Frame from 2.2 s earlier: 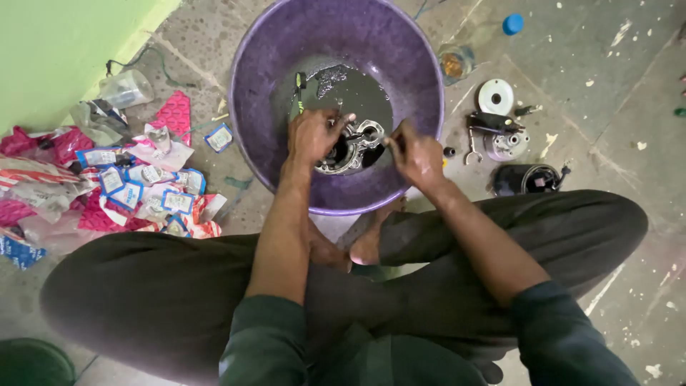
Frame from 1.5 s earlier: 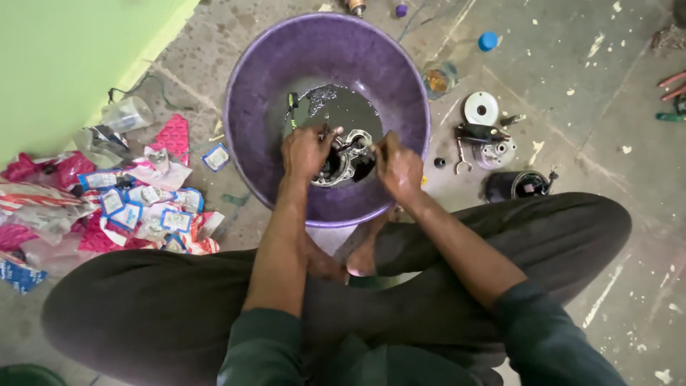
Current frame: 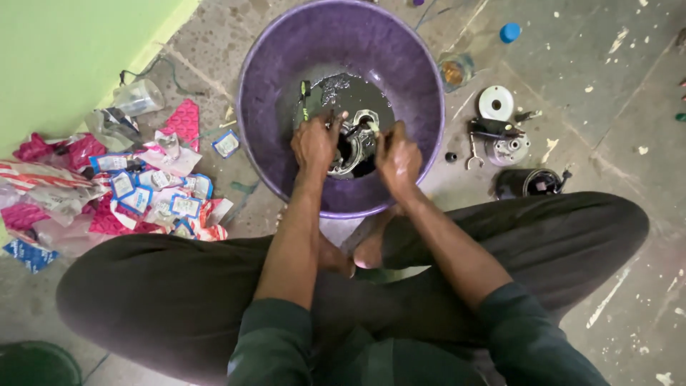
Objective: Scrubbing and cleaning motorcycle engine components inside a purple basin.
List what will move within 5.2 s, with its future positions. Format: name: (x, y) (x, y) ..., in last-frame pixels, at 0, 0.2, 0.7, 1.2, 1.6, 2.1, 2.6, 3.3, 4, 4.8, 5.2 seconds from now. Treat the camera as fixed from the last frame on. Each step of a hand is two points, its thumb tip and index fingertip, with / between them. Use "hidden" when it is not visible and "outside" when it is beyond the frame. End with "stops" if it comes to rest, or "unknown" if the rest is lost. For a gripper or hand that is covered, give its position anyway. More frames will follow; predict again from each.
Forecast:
right hand: (382, 133)/(391, 131) (380, 135)/(390, 133) (375, 137)/(385, 135) (380, 132)/(387, 133) (373, 138)/(384, 135) (391, 123)/(397, 123) (385, 114)/(391, 110) (387, 131)/(391, 129) (387, 133)/(392, 131) stops

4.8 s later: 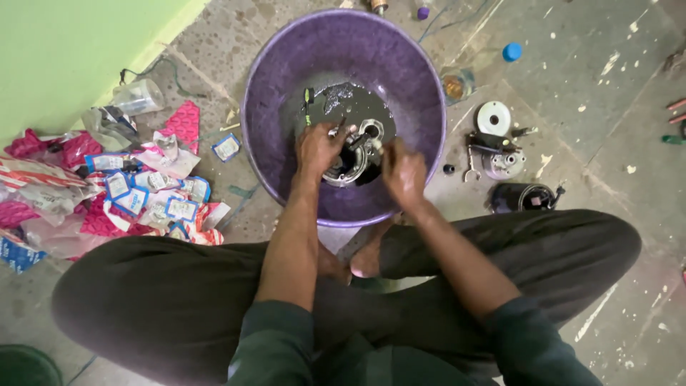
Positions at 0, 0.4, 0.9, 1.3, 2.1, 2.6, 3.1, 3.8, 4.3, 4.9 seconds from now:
yellow-handled cleaning brush: (381, 148) (382, 140) (380, 141) (385, 139) (385, 144) (384, 134) (414, 129) (416, 128) (412, 145) (409, 150)
right hand: (385, 148)/(389, 146) (387, 144)/(391, 143) (384, 142)/(394, 135) (388, 141)/(391, 140) (387, 147)/(392, 146) (385, 133)/(392, 129) (389, 124)/(388, 121) (386, 122)/(387, 120) (393, 136)/(393, 135) (388, 133)/(390, 129)

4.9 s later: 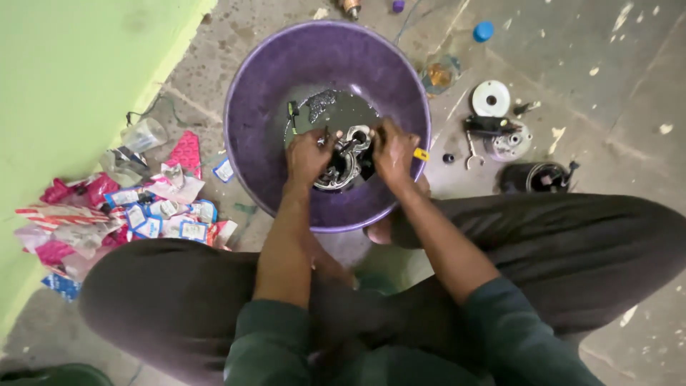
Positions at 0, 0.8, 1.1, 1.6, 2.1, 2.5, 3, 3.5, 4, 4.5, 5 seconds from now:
yellow-handled cleaning brush: (398, 145) (393, 130) (395, 138) (396, 145) (396, 151) (400, 150) (400, 150) (395, 156) stops
right hand: (375, 131)/(376, 127) (364, 125)/(366, 122) (372, 126)/(373, 124) (376, 131)/(375, 129) (375, 138)/(373, 133) (381, 135)/(379, 132) (379, 133)/(378, 133) (374, 140)/(375, 137) (379, 140)/(378, 137) (376, 149)/(373, 141) (376, 138)/(377, 135)

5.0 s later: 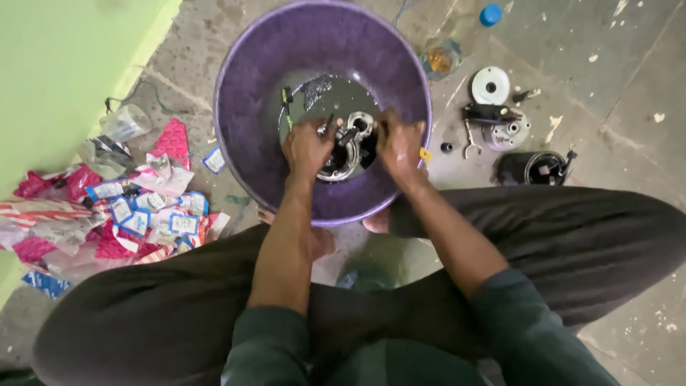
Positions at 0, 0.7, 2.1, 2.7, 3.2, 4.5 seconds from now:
yellow-handled cleaning brush: (401, 142) (395, 153) (376, 150) (388, 122) (383, 122) (371, 123)

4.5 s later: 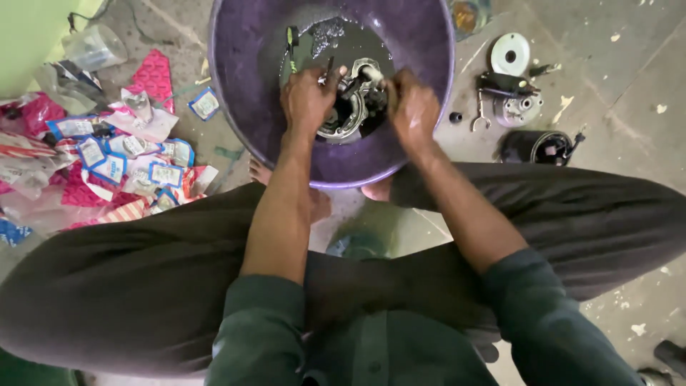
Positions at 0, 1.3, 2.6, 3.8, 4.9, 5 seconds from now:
silver metal engine housing: (349, 103) (349, 107) (357, 103) (325, 99) (330, 102) (333, 101)
yellow-handled cleaning brush: (383, 81) (387, 85) (388, 79) hidden (380, 109) (382, 106)
left hand: (341, 68)/(328, 72) (340, 74)/(328, 77) (347, 74)/(334, 73) (276, 98)/(292, 68) (278, 81)/(308, 71) (281, 77)/(311, 74)
right hand: (389, 79)/(395, 80) (389, 84)/(400, 89) (389, 75)/(399, 83) (373, 85)/(367, 88) (360, 101)/(371, 122) (360, 99)/(370, 119)

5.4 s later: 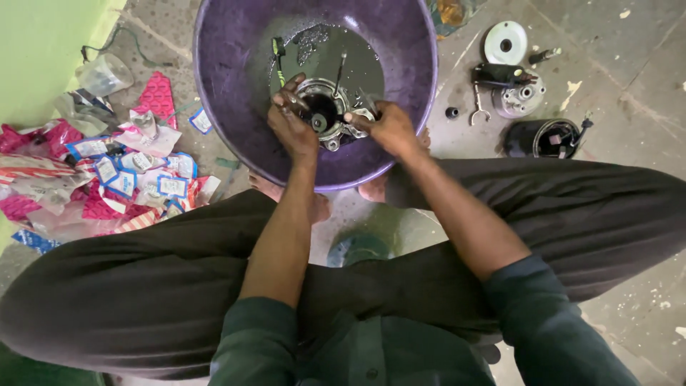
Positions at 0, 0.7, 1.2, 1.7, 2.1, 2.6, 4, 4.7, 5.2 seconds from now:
yellow-handled cleaning brush: (389, 127) (404, 147) (372, 114) (394, 152) (392, 158) (393, 77) (382, 136) (387, 145) (367, 130)
left hand: (275, 98)/(300, 78) (266, 106)/(294, 81) (267, 101)/(299, 81) (255, 107)/(276, 90) (305, 99)/(277, 89) (286, 74)/(286, 76) (288, 90)/(287, 74) (286, 88)/(284, 77) (288, 94)/(282, 79)
right hand: (347, 119)/(366, 122) (356, 136)/(366, 122) (345, 123)/(360, 131) (354, 112)/(355, 128) (349, 138)/(348, 135) (391, 81)/(403, 82) (357, 128)/(366, 124) (365, 127)/(372, 123) (367, 123)/(372, 119)

